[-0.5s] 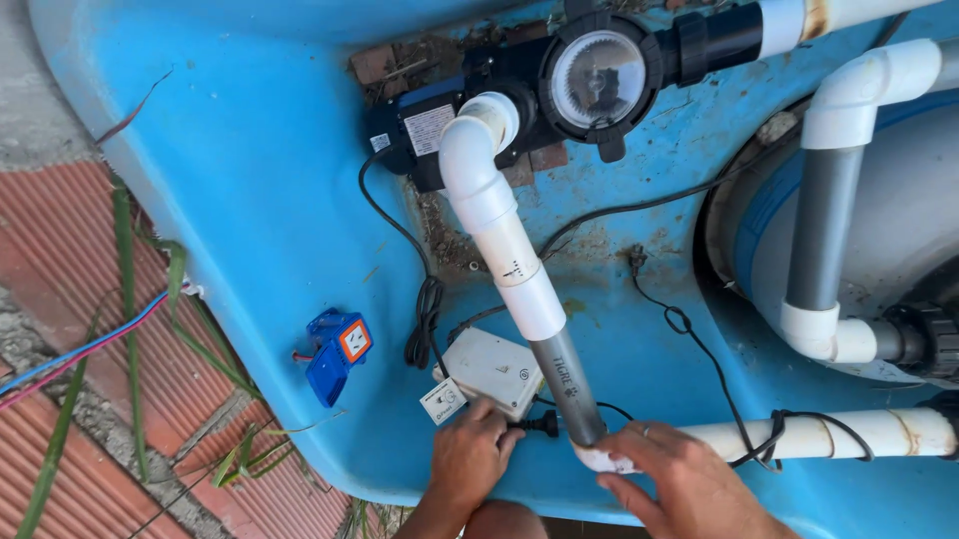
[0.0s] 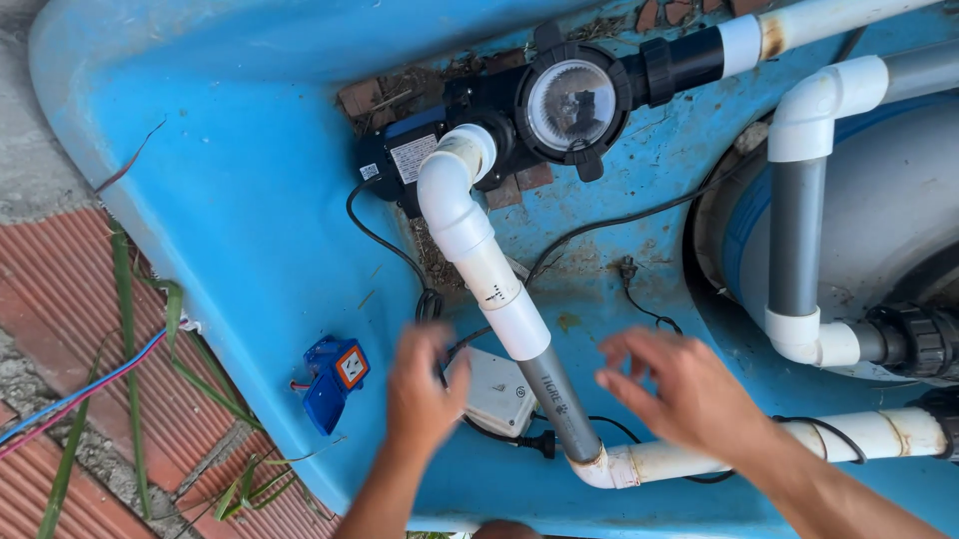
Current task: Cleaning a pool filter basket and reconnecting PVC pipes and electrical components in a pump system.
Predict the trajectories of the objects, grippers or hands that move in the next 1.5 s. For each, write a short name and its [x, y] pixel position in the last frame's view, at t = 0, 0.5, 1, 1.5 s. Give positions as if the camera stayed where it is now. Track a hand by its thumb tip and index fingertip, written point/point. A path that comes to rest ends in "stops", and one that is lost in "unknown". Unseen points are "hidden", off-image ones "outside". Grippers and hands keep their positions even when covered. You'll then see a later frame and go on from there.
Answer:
black pipe union nut: [482, 141] [477, 134] [474, 128] [468, 124]
left hand: [466, 351]/[450, 336] [505, 176]/[478, 89] [512, 148]/[474, 100] [506, 135]/[467, 97]
right hand: [601, 381]/[603, 363] [558, 221]/[556, 199] [540, 251]/[543, 233] [506, 172]/[489, 95]

